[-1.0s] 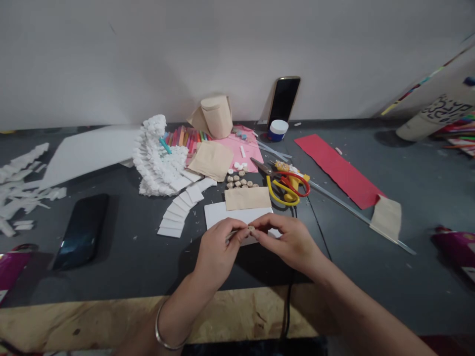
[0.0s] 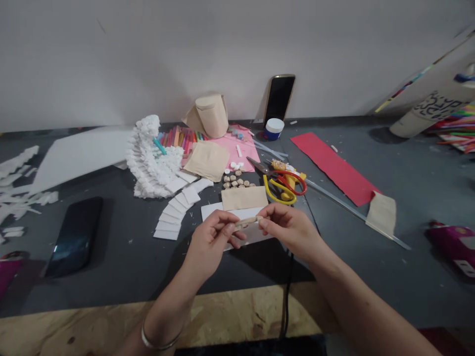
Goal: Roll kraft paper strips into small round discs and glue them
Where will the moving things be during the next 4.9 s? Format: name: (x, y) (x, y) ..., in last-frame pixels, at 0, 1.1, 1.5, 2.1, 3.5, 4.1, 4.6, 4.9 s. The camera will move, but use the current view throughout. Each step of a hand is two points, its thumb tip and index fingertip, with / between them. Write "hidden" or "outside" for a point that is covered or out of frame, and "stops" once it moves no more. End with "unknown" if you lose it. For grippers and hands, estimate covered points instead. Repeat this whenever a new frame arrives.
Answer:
rolled kraft paper strip: (255, 220) (254, 226) (251, 227) (249, 228) (252, 236) (250, 233) (251, 221) (250, 222)
left hand: (236, 223)/(237, 222) (239, 227)/(239, 233) (237, 227)/(237, 226) (241, 229)/(244, 237) (246, 234)/(249, 237) (245, 232)/(249, 235) (242, 231)/(246, 228) (238, 229)/(244, 232)
right hand: (257, 221)/(258, 222) (256, 228)/(259, 230) (253, 228)/(256, 230) (253, 230)/(255, 231) (246, 238)/(258, 232) (248, 235)/(246, 228) (253, 221)/(251, 221) (253, 221)/(252, 224)

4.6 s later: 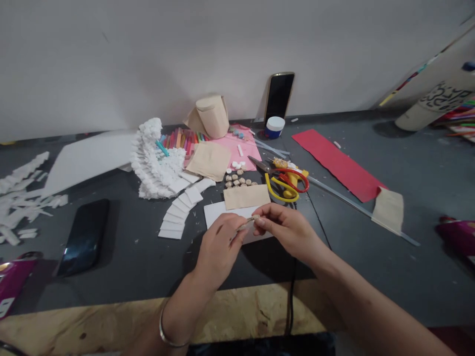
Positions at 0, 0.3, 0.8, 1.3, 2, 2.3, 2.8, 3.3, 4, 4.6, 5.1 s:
rolled kraft paper strip: (253, 219) (252, 220) (252, 222) (251, 222) (252, 227) (256, 231) (248, 222) (249, 225) (255, 220) (253, 221) (249, 221)
left hand: (244, 229)/(248, 225) (240, 227)/(246, 229) (237, 221)/(236, 221) (241, 225)/(247, 227) (247, 228)/(252, 230) (252, 232)/(256, 236) (247, 223)/(247, 227) (245, 226)/(248, 227) (241, 225)/(243, 226) (246, 228)/(249, 230) (247, 228)/(249, 229)
right hand: (255, 219)/(253, 219) (254, 219)/(254, 222) (253, 222)/(253, 224) (252, 220)/(252, 222) (247, 230)/(260, 226) (250, 240)/(265, 230) (252, 229)/(253, 225) (252, 229)/(247, 225) (256, 224)/(255, 222) (257, 224)/(256, 223) (254, 222)/(249, 220)

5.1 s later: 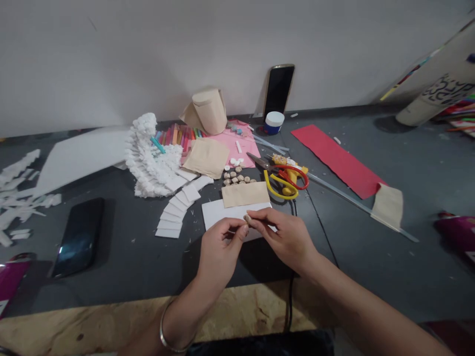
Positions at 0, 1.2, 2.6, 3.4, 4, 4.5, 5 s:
rolled kraft paper strip: (247, 220) (248, 217) (251, 216) (253, 231) (232, 212) (245, 224) (243, 223)
left hand: (246, 226)/(248, 227) (243, 222)/(245, 221) (243, 224)/(249, 223) (253, 231)/(255, 224) (235, 212)/(238, 215) (244, 226)/(247, 220) (244, 226)/(245, 218)
right hand: (253, 220)/(248, 218) (250, 222)/(247, 213) (253, 218)/(250, 212) (255, 227)/(260, 217) (256, 211)/(256, 216) (249, 229)/(252, 226) (254, 226)/(253, 230)

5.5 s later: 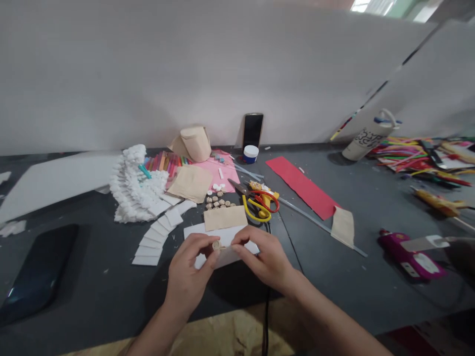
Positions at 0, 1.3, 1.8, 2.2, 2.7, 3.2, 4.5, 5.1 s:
rolled kraft paper strip: (217, 246) (219, 252) (229, 254) (226, 255) (199, 241) (192, 248) (194, 251) (195, 252)
yellow hot glue gun: (264, 192) (261, 198) (260, 198) (283, 193) (266, 228) (258, 253) (250, 268) (256, 265)
left hand: (216, 248)/(219, 240) (220, 255)/(223, 245) (230, 257)/(233, 252) (229, 258)/(232, 254) (197, 247)/(202, 235) (192, 250)/(202, 238) (194, 254)/(201, 241) (194, 257)/(202, 242)
right hand: (236, 244)/(235, 247) (260, 210)/(266, 208) (262, 205)/(266, 203) (274, 197)/(274, 196) (266, 241)/(260, 245) (258, 267)/(250, 271) (244, 292)/(246, 287) (245, 286)/(243, 279)

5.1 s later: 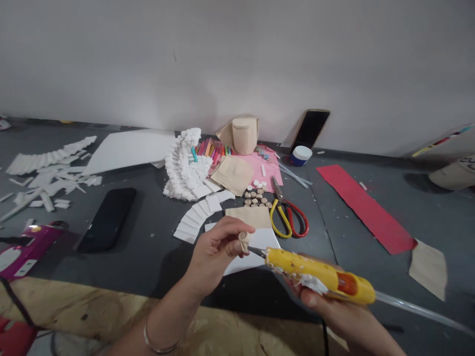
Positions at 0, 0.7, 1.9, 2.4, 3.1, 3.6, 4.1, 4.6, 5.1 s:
rolled kraft paper strip: (243, 239) (244, 230) (247, 234) (245, 232) (242, 227) (245, 229) (249, 232) (243, 226) (245, 227)
yellow hot glue gun: (315, 276) (341, 256) (312, 262) (315, 265) (318, 265) (350, 217) (333, 224) stops
left hand: (244, 244)/(251, 232) (244, 230)/(251, 224) (250, 238)/(256, 227) (247, 236)/(253, 225) (242, 232)/(248, 221) (247, 234)/(253, 224) (251, 236)/(255, 225) (244, 229)/(247, 220) (246, 229)/(248, 220)
right hand: (292, 293)/(284, 283) (330, 267)/(309, 272) (294, 277)/(294, 274) (293, 279)/(291, 269) (300, 283)/(294, 269) (346, 216)/(332, 230) (340, 241)/(346, 258) (263, 258)/(272, 259) (262, 259)/(247, 239)

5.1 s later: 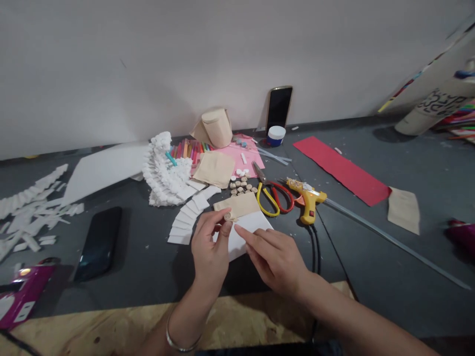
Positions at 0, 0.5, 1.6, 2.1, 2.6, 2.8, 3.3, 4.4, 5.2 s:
left hand: (229, 220)/(230, 211) (232, 221)/(233, 212) (232, 223)/(234, 213) (233, 223)/(237, 215) stops

